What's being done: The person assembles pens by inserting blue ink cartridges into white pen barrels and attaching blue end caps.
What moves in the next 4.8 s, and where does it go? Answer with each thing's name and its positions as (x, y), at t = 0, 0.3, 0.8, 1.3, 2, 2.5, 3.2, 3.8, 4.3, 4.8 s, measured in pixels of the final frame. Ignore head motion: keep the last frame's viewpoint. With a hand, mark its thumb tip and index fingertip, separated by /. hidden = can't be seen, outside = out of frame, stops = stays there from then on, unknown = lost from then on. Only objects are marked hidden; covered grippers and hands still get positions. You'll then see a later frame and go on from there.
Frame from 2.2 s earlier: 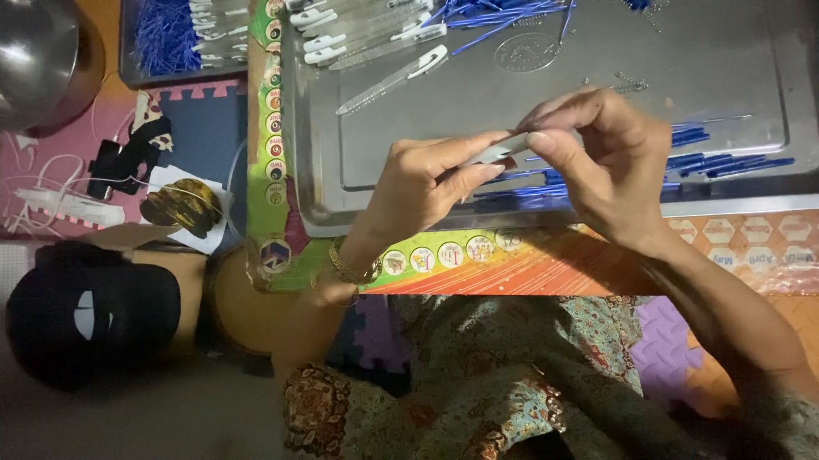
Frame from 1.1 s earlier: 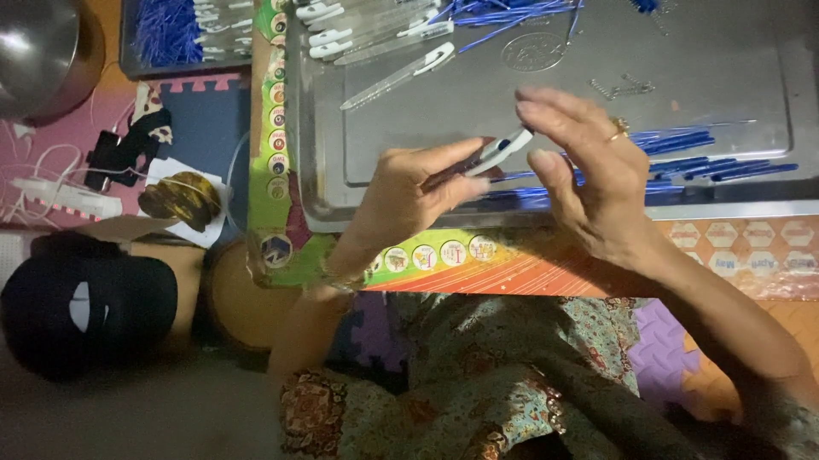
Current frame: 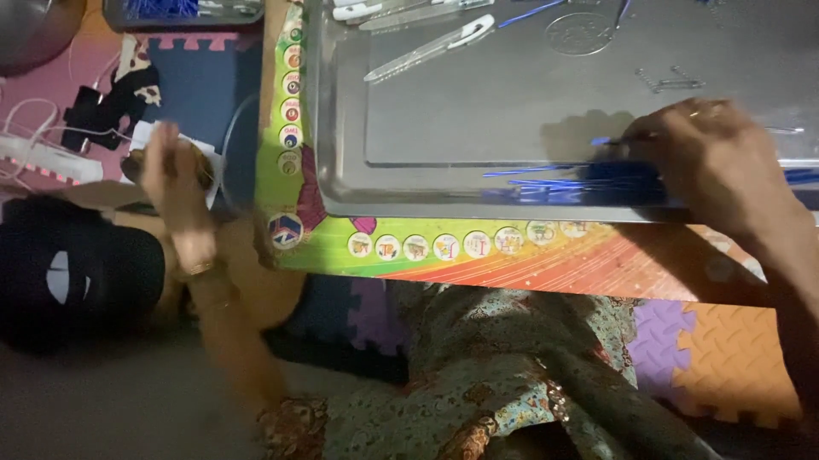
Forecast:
clear pen barrel with white clip: (430, 50) (430, 50) (430, 50) (430, 50) (430, 50) (482, 72) (577, 113) (605, 115) (582, 98) (602, 125)
thin blue ink cartridge: (627, 138) (782, 98) outside outside outside outside outside (680, 80) hidden hidden
small metal spring: hidden hidden hidden hidden (697, 114) (713, 135) (710, 105) hidden hidden hidden
left hand: (194, 138)/(186, 124) (468, 47)/(479, 35) (613, 37)/(606, 36) (605, 23)/(611, 29) (664, 125)/(691, 104) (541, 53)/(538, 16) (543, 125)/(573, 101) (568, 135)/(595, 105) (582, 108)/(597, 69) (620, 151)/(624, 140)
right hand: (641, 143)/(641, 130) (753, 93)/(732, 126) outside (803, 108)/outside outside (767, 114)/(770, 115) (777, 92)/(793, 90) (659, 152)/(686, 68) (663, 158)/(659, 158) (670, 164)/(679, 137)

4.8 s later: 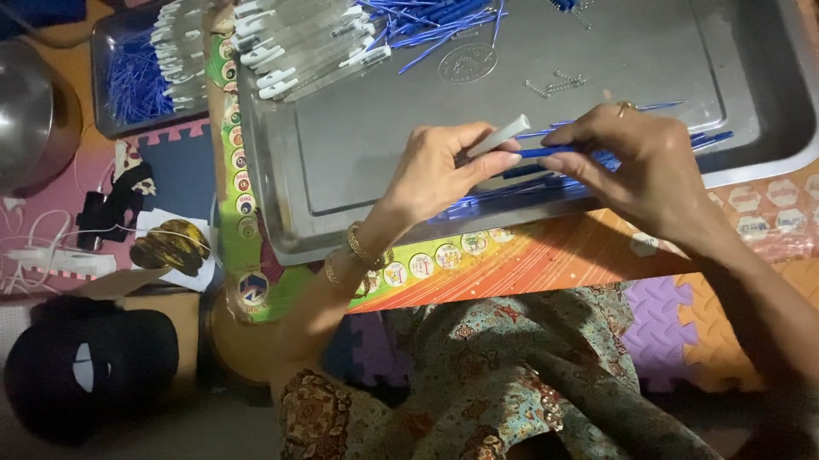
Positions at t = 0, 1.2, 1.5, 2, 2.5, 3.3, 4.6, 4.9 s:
clear pen barrel with white clip: (484, 144) (493, 156) (493, 158) (488, 157) (463, 161) (464, 165) (461, 166) (453, 166)
blue pen end cap: (548, 152) (582, 119) (574, 131) (560, 127) (516, 131) (508, 134) (493, 138) (484, 137)
left hand: (508, 162)/(512, 151) (498, 175)/(509, 138) (497, 178)/(510, 145) (496, 177)/(507, 141) (472, 184)/(475, 141) (458, 174)/(478, 188) (456, 180)/(474, 154) (445, 175)/(470, 193)
right hand: (550, 165)/(551, 140) (570, 124)/(578, 104) (562, 134)/(572, 121) (546, 131)/(573, 106) (518, 138)/(519, 128) (509, 139)/(504, 125) (494, 147)/(498, 130) (496, 146)/(484, 127)

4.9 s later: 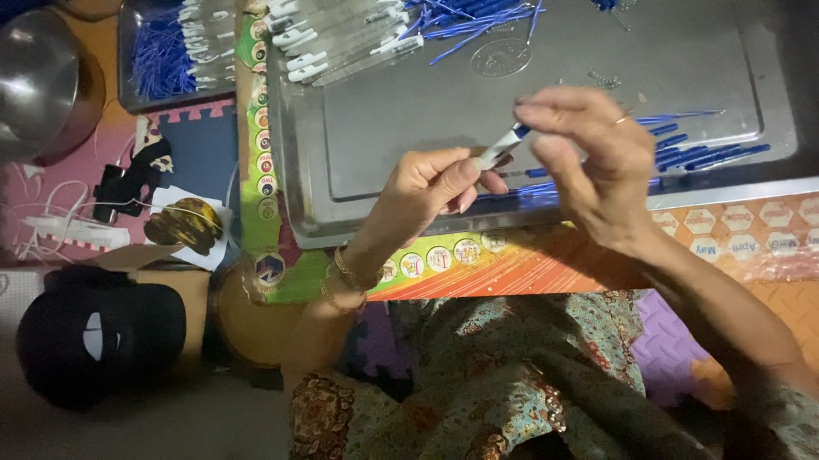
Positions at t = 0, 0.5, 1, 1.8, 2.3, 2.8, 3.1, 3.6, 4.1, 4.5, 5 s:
clear pen barrel with white clip: (488, 157) (488, 154) (484, 163) (493, 169) (475, 189) (164, 199) (232, 234) hidden hidden hidden hidden
thin blue ink cartridge: hidden hidden hidden hidden hidden hidden hidden (541, 137) (713, 75) (731, 73) (723, 77)
blue pen end cap: (522, 129) (520, 123) (520, 132) hidden hidden (117, 148) hidden hidden hidden hidden hidden
small metal spring: hidden hidden hidden hidden hidden hidden hidden hidden (582, 89) (602, 99) (609, 105)
left hand: (478, 166)/(500, 186) (477, 162)/(499, 180) (475, 170)/(490, 206) (484, 171)/(509, 167) (475, 174)/(497, 181) (163, 191)/(171, 185) (242, 232)/(245, 243) (176, 170)/(143, 152) (570, 89)/(581, 85) (598, 110)/(609, 94) (603, 117)/(614, 99)
right hand: (534, 139)/(523, 119) (542, 130)/(526, 111) (521, 134)/(518, 122) (526, 157)/(525, 147) (523, 154)/(522, 146) (519, 144)/(508, 126) (533, 198)/(477, 145) (543, 151)/(536, 129) (677, 84)/(718, 70) (686, 79)/(728, 69) (679, 84)/(721, 75)

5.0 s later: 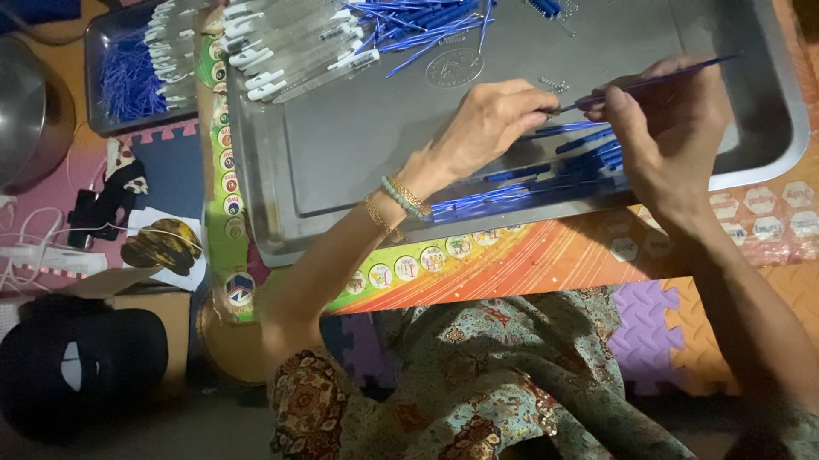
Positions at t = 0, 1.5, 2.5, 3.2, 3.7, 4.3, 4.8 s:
clear pen barrel with white clip: (328, 77) (328, 77) (449, 147) (396, 142) (413, 141) (440, 151) (434, 165)
thin blue ink cartridge: (648, 83) (629, 98) (581, 124) hidden hidden hidden hidden
blue pen end cap: hidden (449, 127) (446, 118) (436, 123) (494, 96) (511, 101) (510, 107)
small bunch of blue ink cartridges: hidden (462, 63) (435, 75) stops
small metal spring: (554, 111) (542, 115) (493, 140) hidden hidden hidden hidden
left hand: (549, 123)/(557, 105) (454, 105)/(454, 76) (437, 166)/(442, 143) (403, 147)/(404, 123) (420, 151)/(426, 110) (450, 163)/(459, 119) (457, 176)/(464, 128)
right hand: (609, 90)/(645, 81) (585, 103)/(608, 95) (532, 131)/(557, 124) (474, 131)/(449, 109) (484, 115)/(492, 56) (517, 90)/(526, 69) (504, 105)/(521, 84)

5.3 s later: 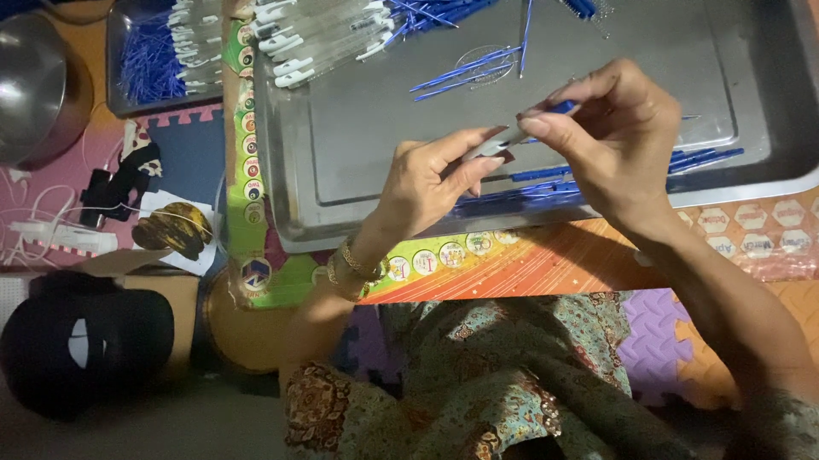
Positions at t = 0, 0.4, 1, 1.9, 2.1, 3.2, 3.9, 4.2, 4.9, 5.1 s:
clear pen barrel with white clip: (477, 155) (468, 139) (460, 153) (102, 202) hidden hidden hidden hidden hidden hidden
clear pen barrel with white clip: hidden hidden hidden hidden hidden hidden (297, 118) (354, 129) stops
clear pen barrel with white clip: hidden hidden hidden hidden hidden hidden (308, 90) (340, 95) stops
thin blue ink cartridge: hidden hidden hidden hidden hidden (648, 108) (630, 107) (618, 107) (643, 106) (648, 109)
blue pen end cap: (550, 114) (513, 112) (512, 124) (83, 150) hidden hidden hidden hidden hidden hidden
small metal spring: hidden hidden hidden hidden hidden hidden (492, 130) (492, 130) (512, 141) (518, 144)
left hand: (495, 166)/(502, 134) (484, 152)/(495, 122) (479, 168)/(495, 141) (108, 196)/(134, 177) (192, 239)/(205, 241) (475, 25)/(470, 15) (354, 73)/(365, 89) (480, 127)/(488, 115) (487, 139)/(492, 130) (503, 153)/(518, 137)
right hand: (524, 119)/(561, 102) (517, 135)/(523, 104) (518, 123)/(513, 113) (493, 150)/(465, 120) (531, 156)/(472, 131) (621, 145)/(641, 135) (606, 151)/(616, 141) (595, 150)/(601, 138) (583, 134)/(597, 123) (580, 135)/(599, 126)

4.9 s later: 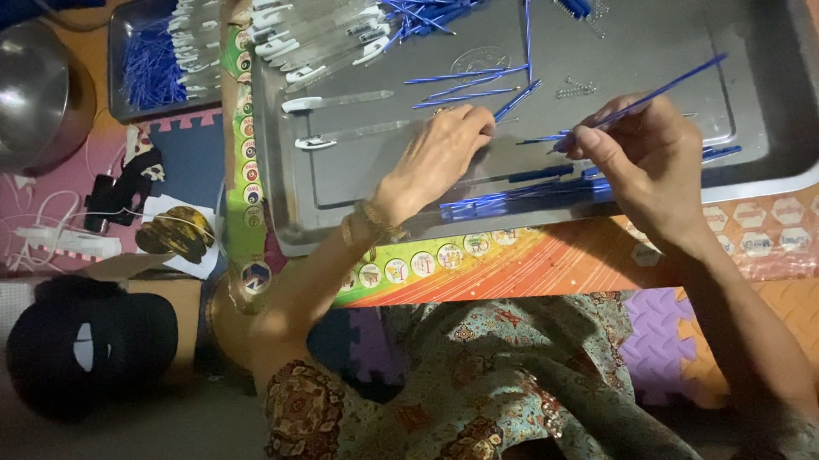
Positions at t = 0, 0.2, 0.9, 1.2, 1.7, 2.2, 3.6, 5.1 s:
clear pen barrel with white clip: (352, 133) (352, 133) (352, 133) (352, 133) (352, 133) (352, 133) (434, 109) (444, 110)
thin blue ink cartridge: (637, 105) (643, 107) (625, 114) (614, 122) (618, 115) (607, 131) (615, 161) hidden
small metal spring: (508, 141) (514, 144) (526, 154) (522, 155) (526, 155) (514, 158) (513, 152) hidden
left hand: (484, 139)/(489, 130) (499, 153)/(514, 137) (509, 164)/(522, 145) (510, 166)/(520, 143) (512, 167)/(521, 147) (502, 170)/(508, 154) (400, 96)/(403, 73) (457, 132)/(460, 85)
right hand: (578, 134)/(592, 122) (575, 135)/(593, 125) (558, 139)/(573, 135) (550, 151)/(564, 136) (554, 140)/(561, 139) (548, 150)/(537, 146) (559, 164)/(559, 151) (563, 54)/outside

